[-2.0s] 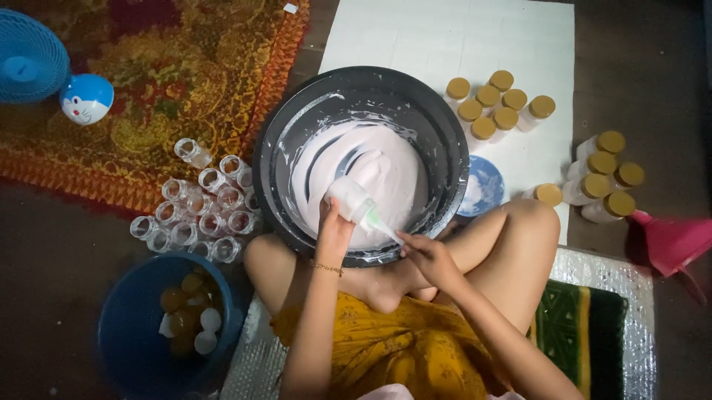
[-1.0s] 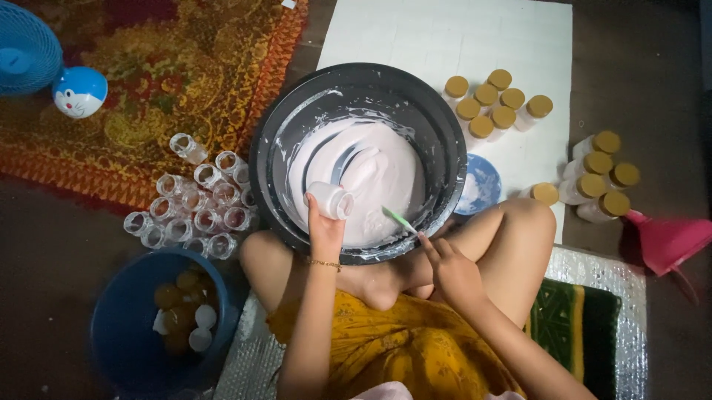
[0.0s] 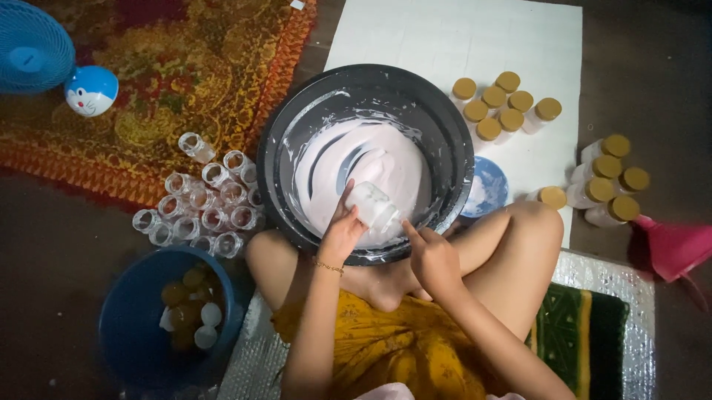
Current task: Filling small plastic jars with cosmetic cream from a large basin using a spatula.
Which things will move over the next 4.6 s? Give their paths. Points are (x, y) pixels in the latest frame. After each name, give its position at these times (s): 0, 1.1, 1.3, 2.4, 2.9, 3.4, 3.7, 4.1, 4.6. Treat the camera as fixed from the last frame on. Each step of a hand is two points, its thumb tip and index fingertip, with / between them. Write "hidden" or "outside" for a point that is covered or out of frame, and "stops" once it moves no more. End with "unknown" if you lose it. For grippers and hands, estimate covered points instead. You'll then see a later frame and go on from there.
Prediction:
clear plastic jar: (372, 208) (339, 199) (341, 200) (337, 202) (338, 200) (327, 200) stops
green and white spatula: (395, 220) (400, 230) (404, 232) (409, 220) (421, 194) (386, 221) (362, 238) (373, 207) hidden
left hand: (356, 207)/(351, 185) (321, 191)/(328, 191) (326, 191)/(330, 192) (320, 197)/(326, 192) (321, 198)/(325, 191) (311, 201)/(315, 193) (306, 199)/(312, 190) stops
right hand: (418, 244)/(402, 223) (436, 262)/(417, 240) (440, 263)/(420, 241) (449, 250)/(431, 230) (441, 205)/(441, 210) (408, 219)/(402, 222) (388, 233)/(378, 236) (397, 206)/(390, 204) (395, 202)/(396, 205)

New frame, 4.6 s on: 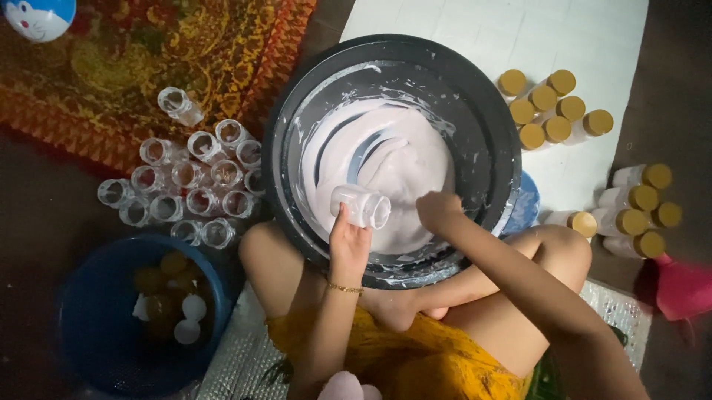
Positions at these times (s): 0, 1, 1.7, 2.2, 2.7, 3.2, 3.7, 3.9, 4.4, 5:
green and white spatula: hidden hidden (447, 219) (442, 233) (417, 243) (414, 243) (445, 213) (438, 214) (449, 217) (448, 224)
right hand: (429, 209)/(429, 212) (429, 206)/(427, 210) (478, 222)/(477, 223) (470, 216)/(475, 224) (450, 233)/(443, 235) (439, 234)/(431, 240) (463, 197)/(465, 198) (473, 197)/(467, 199) (482, 211)/(474, 216) (478, 204)/(467, 210)

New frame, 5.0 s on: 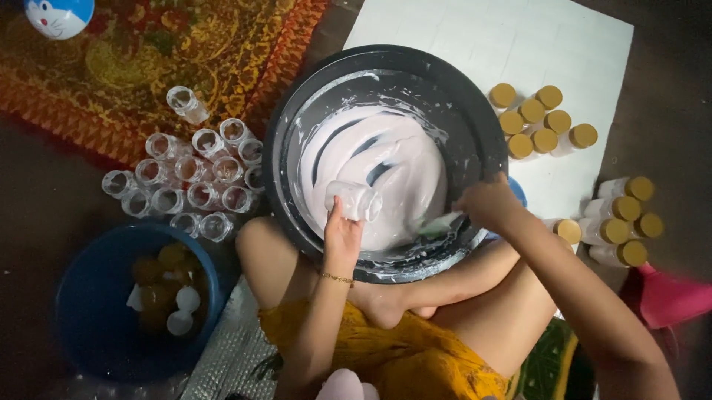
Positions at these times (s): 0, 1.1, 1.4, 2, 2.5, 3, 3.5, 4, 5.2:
clear plastic jar: (354, 201) (404, 225) (397, 227) (361, 199) (353, 194) (356, 195) (386, 212) (369, 199) (373, 197)
green and white spatula: (442, 222) (415, 251) (413, 256) (417, 238) (429, 231) (434, 240) (431, 229) (417, 230) (441, 224)
left hand: (335, 197)/(341, 194) (405, 207)/(397, 186) (393, 229)/(393, 190) (350, 200)/(356, 187) (339, 195)/(342, 188) (340, 194)/(345, 187) (375, 200)/(373, 200) (354, 194)/(356, 189) (358, 192)/(360, 190)
right hand: (470, 204)/(459, 209) (425, 270)/(418, 251) (434, 278)/(422, 252) (442, 272)/(433, 249) (457, 271)/(443, 245) (470, 275)/(453, 253) (465, 259)/(446, 237) (445, 267)/(437, 245) (465, 272)/(458, 247)

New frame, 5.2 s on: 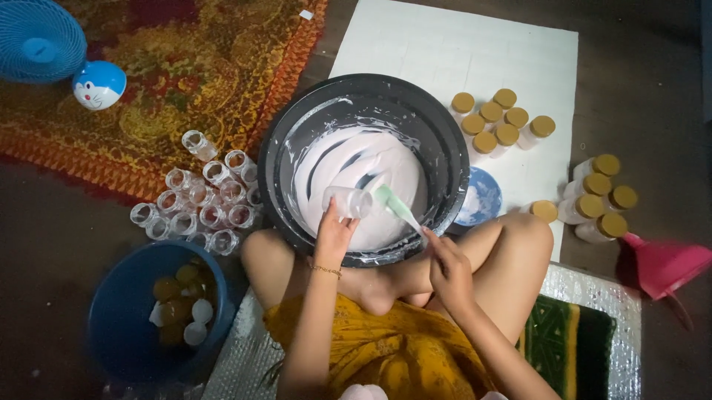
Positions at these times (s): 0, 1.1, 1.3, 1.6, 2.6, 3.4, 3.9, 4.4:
clear plastic jar: (347, 202) (367, 215) (364, 222) (361, 217) (327, 203) (317, 209) stops
green and white spatula: (404, 212) (384, 241) (374, 246) (375, 239) (384, 232) (399, 234) (390, 236) (391, 229)
left hand: (333, 199)/(335, 197) (371, 218)/(353, 187) (358, 229)/(349, 192) (352, 230)/(346, 189) (314, 202)/(312, 208) (305, 207)/(306, 215) (301, 207)/(310, 197) (300, 215)/(314, 196)
right hand: (433, 255)/(420, 230) (393, 255)/(389, 244) (394, 263)/(385, 246) (399, 261)/(387, 244) (407, 261)/(403, 246) (437, 259)/(420, 244) (426, 231)/(415, 233) (416, 232)/(406, 233)

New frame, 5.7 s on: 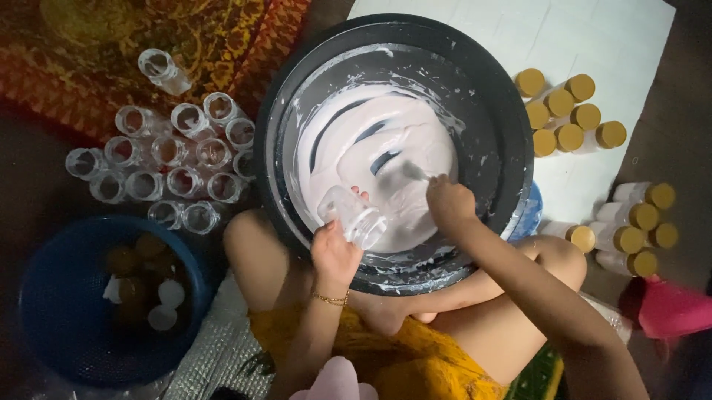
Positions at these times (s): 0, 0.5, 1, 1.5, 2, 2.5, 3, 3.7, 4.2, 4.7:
clear plastic jar: (353, 217) (355, 219) (354, 222) (351, 222) (352, 219) (356, 223) (356, 223) (358, 224) (357, 234) (347, 247)
green and white spatula: (418, 173) (434, 129) (414, 153) (394, 174) (396, 167) (425, 110) hidden hidden hidden hidden
left hand: (332, 217)/(348, 193) (333, 218)/(347, 195) (333, 221)/(346, 195) (328, 222)/(342, 195) (329, 224)/(345, 193) (334, 230)/(352, 195) (332, 229)/(350, 195) (340, 236)/(360, 200) (334, 250)/(361, 205) (323, 258)/(358, 209)
right hand: (438, 197)/(436, 196) (442, 147)/(444, 146) (387, 212)/(384, 211) (408, 181)/(403, 181) (410, 175)/(406, 177) (444, 122)/(442, 124) (466, 174)/(472, 176) (421, 84)/(425, 87) (327, 141)/(328, 136) (413, 236)/(408, 227)

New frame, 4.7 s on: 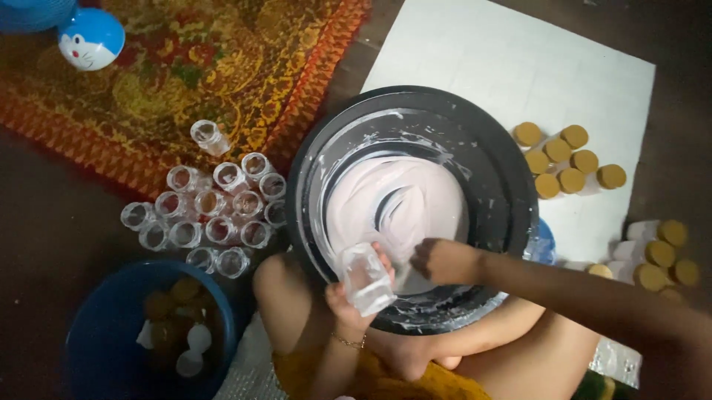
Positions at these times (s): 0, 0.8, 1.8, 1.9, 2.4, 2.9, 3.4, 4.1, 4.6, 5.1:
clear plastic jar: (366, 279) (366, 272) (367, 271) (367, 271) (368, 269) (370, 270) (366, 268) (380, 239) (439, 267) (450, 273)
green and white spatula: hidden (450, 270) (448, 286) (448, 284) (450, 276) (455, 266) (453, 281) (461, 256) (466, 274) (453, 293)
left hand: (343, 290)/(375, 243) (344, 281)/(370, 237) (343, 281)/(371, 236) (343, 280)/(370, 235) (345, 280)/(371, 234) (344, 280)/(371, 235) (344, 279)/(367, 235) (361, 239)/(366, 237) (427, 274)/(413, 231) (431, 283)/(426, 243)
right hand: (427, 269)/(422, 260) (476, 283)/(470, 282) (494, 297)/(476, 294) (494, 295)/(476, 292) (483, 285)/(468, 282) (486, 277)/(471, 275) (500, 273)/(478, 275) (524, 283)/(505, 271) (495, 311)/(481, 285) (471, 316)/(460, 295)

